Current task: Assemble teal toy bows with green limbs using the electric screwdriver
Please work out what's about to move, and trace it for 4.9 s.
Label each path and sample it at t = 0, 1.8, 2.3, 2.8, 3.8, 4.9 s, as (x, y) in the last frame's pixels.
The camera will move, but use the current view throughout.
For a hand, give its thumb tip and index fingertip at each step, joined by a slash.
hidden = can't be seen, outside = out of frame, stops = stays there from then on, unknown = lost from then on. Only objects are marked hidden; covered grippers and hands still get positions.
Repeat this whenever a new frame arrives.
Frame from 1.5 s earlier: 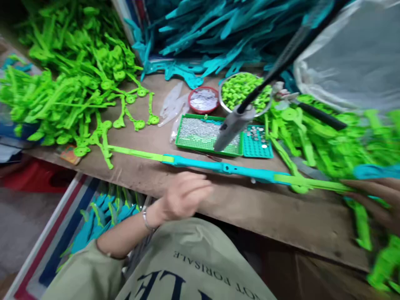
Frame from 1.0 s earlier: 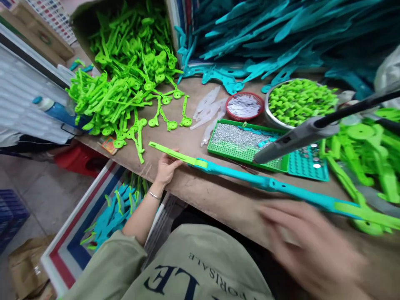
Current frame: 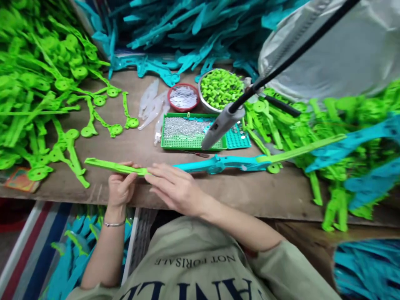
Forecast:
teal bow half-shell with LED wires: hidden outside outside hidden (278, 182) (208, 171)
right hand: (153, 188)/(143, 180) (247, 200)/(242, 193) outside outside (306, 198)/(334, 196) (257, 161)/(251, 157)

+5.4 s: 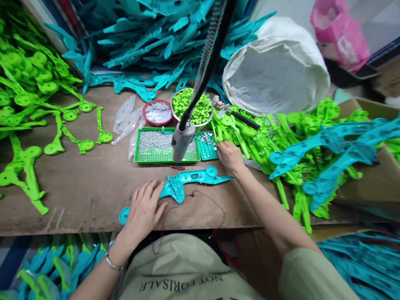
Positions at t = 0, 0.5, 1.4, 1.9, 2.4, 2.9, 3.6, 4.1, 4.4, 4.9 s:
left hand: (163, 200)/(165, 184) (161, 197)/(166, 185) (158, 201)/(164, 188) (159, 206)/(164, 191) (157, 208)/(165, 193) (157, 205)/(164, 191) (159, 205)/(165, 191) (159, 200)/(166, 187) (159, 195)/(165, 184) (170, 219)/(163, 213)
right hand: (219, 149)/(214, 150) (216, 151)/(212, 152) (215, 154)/(210, 154) (199, 183)/(193, 183) (197, 183)/(191, 181) (212, 147)/(206, 145) (198, 182)/(194, 182) (197, 184)/(190, 180) (212, 192)/(201, 191) (197, 199)/(197, 201)

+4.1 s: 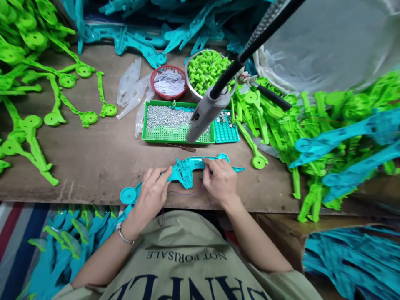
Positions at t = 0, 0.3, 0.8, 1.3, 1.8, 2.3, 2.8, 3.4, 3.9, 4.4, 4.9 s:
left hand: (167, 180)/(174, 167) (166, 174)/(173, 163) (178, 198)/(171, 192) (140, 221)/(142, 202) (136, 197)/(151, 177) (154, 171)/(169, 163) (168, 184)/(187, 183) (190, 218)/(196, 214) (171, 171)/(171, 173) (174, 175)/(176, 162) (174, 175)/(178, 163)
right hand: (207, 166)/(200, 162) (223, 175)/(212, 174) (205, 180)/(205, 183) (217, 181)/(216, 178) (222, 182)/(225, 178) (224, 178)/(223, 176) (181, 211)/(172, 212) (187, 216)/(191, 203) (189, 171)/(187, 171) (207, 162)/(204, 165) (200, 164)/(199, 167)

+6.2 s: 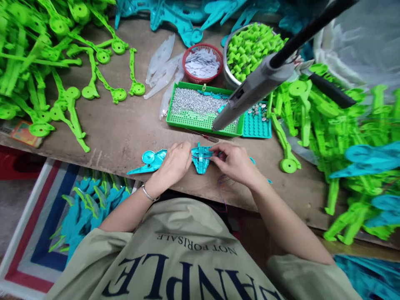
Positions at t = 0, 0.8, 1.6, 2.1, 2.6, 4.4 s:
teal bow half-shell with LED wires: (201, 157) (200, 157) (201, 160) (209, 159) stops
left hand: (188, 153)/(190, 155) (179, 155)/(183, 157) (179, 157)/(184, 157) (145, 150)/(145, 149) (147, 151)/(143, 146) (145, 149)/(141, 144)
right hand: (211, 156)/(207, 153) (215, 153)/(213, 147) (209, 159)/(206, 150) (230, 154)/(223, 149) (240, 180)/(234, 179) (228, 166)/(227, 154)

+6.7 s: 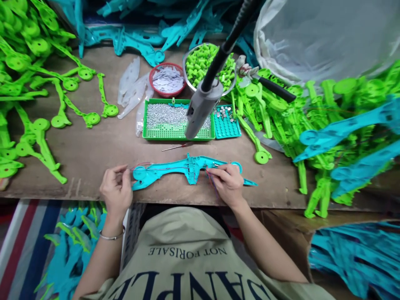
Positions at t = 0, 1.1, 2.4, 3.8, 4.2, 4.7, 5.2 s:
teal bow half-shell with LED wires: (191, 167) (203, 176) (208, 176) (208, 177) (208, 176) (208, 176) (211, 173)
green limb piece with round hub: (104, 99) (104, 99) (109, 105) (141, 177) (143, 173) (143, 173) (139, 172)
left hand: (127, 171)/(126, 168) (149, 175)/(147, 174) (116, 112)/(106, 105) (146, 182)/(162, 165) (149, 178)/(168, 170) (153, 186)/(168, 174) (159, 198)/(159, 170)
right hand: (212, 171)/(206, 171) (196, 182)/(186, 173) (169, 170)/(172, 172) (173, 164)/(173, 167) stops

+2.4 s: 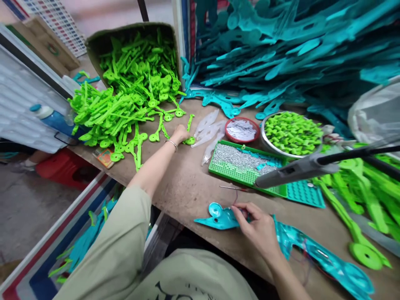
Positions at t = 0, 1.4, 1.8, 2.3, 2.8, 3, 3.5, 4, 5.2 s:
teal bow half-shell with LED wires: (284, 236) (281, 236) (282, 235) (282, 235) (286, 233) (288, 234) (277, 234) (273, 231) (284, 232)
green limb piece with round hub: (189, 132) (201, 199) (204, 196) (204, 196) (206, 194) (207, 198) (200, 197) (204, 197) (206, 191)
left hand: (192, 137)/(186, 131) (202, 206)/(222, 196) (206, 203)/(227, 204) (207, 213)/(226, 208) (214, 228)/(222, 201) (216, 208)/(215, 199) (212, 208)/(210, 211) (209, 207)/(208, 211) (197, 194)/(195, 194)
right hand: (233, 206)/(231, 208) (235, 201)/(233, 204) (234, 200)/(232, 203) (234, 201)/(232, 204) (235, 199)/(231, 201) (232, 200)/(226, 202) (217, 207)/(209, 207) (235, 219)/(227, 209) (311, 250)/(294, 232)

